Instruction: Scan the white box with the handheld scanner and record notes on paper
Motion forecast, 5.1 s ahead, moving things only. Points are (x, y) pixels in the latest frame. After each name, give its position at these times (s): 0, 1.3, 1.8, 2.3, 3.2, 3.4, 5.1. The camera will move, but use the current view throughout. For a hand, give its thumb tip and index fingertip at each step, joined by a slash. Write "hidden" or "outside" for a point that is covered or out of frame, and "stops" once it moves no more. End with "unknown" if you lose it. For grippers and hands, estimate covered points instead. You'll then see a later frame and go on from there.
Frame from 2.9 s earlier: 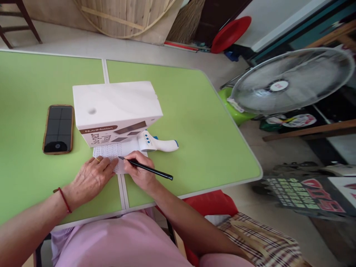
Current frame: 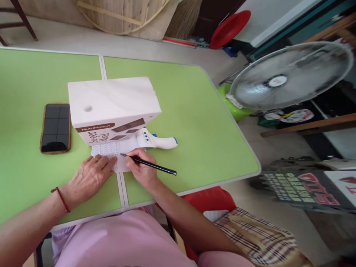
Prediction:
black pen: (150, 164) (126, 174) stops
right hand: (128, 157)/(128, 160) (142, 158)/(135, 152) (144, 157)/(136, 153) (142, 157)/(137, 153) stops

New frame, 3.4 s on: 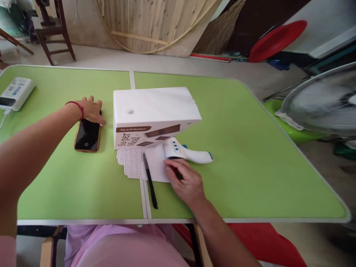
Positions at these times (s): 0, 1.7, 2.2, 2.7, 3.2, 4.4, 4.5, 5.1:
left hand: (107, 127)/(105, 105) (104, 117)/(96, 98) (91, 134)/(92, 106) (91, 114)/(91, 103) (91, 130)/(92, 104) stops

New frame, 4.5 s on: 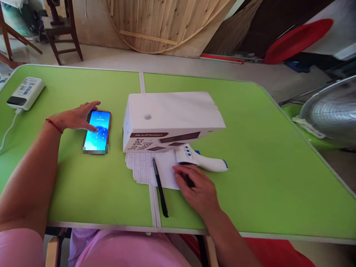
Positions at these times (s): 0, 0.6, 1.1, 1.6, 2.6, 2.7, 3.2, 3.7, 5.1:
left hand: (98, 131)/(101, 103) (99, 128)/(100, 101) (94, 127)/(98, 102) (95, 121)/(96, 101) (94, 121)/(97, 101) (94, 121)/(97, 101) (95, 120)/(97, 101) (92, 114)/(91, 98) (97, 119)/(96, 100)

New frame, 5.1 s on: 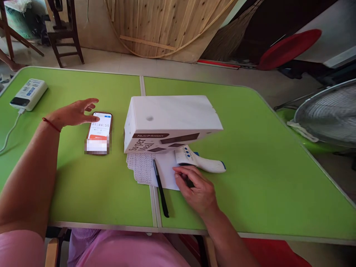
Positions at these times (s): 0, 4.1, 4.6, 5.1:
white NutriMotion Super Meal box: (170, 126) (170, 126) (170, 126) (155, 120)
right hand: (176, 174)/(171, 171) (153, 176)/(158, 177) (180, 158)/(185, 150) (169, 147)/(173, 132)

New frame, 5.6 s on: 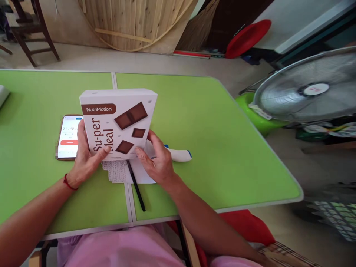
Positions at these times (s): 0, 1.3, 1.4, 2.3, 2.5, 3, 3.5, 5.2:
white and blue handheld scanner: (173, 154) (184, 140) (198, 139) (135, 163) (136, 164) (134, 165) (133, 164) (166, 155)
left hand: (110, 147)/(97, 119) (115, 150)/(91, 124) (116, 149)/(92, 123) (117, 152)/(91, 122) stops
right hand: (137, 149)/(144, 126) (169, 150)/(171, 140) (168, 156)/(173, 140) (124, 175)/(128, 175) (122, 176)/(125, 173) (121, 176)/(126, 179) (119, 176)/(123, 182) (100, 198)/(91, 194)

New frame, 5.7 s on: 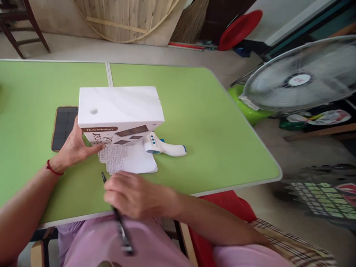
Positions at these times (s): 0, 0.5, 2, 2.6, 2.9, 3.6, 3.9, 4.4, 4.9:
black pen: (117, 214) (194, 165) (155, 159) (156, 159) (156, 159) stops
right hand: (108, 200)/(110, 205) (160, 157)/(164, 157) (133, 157)/(136, 161) (133, 157)/(136, 161) stops

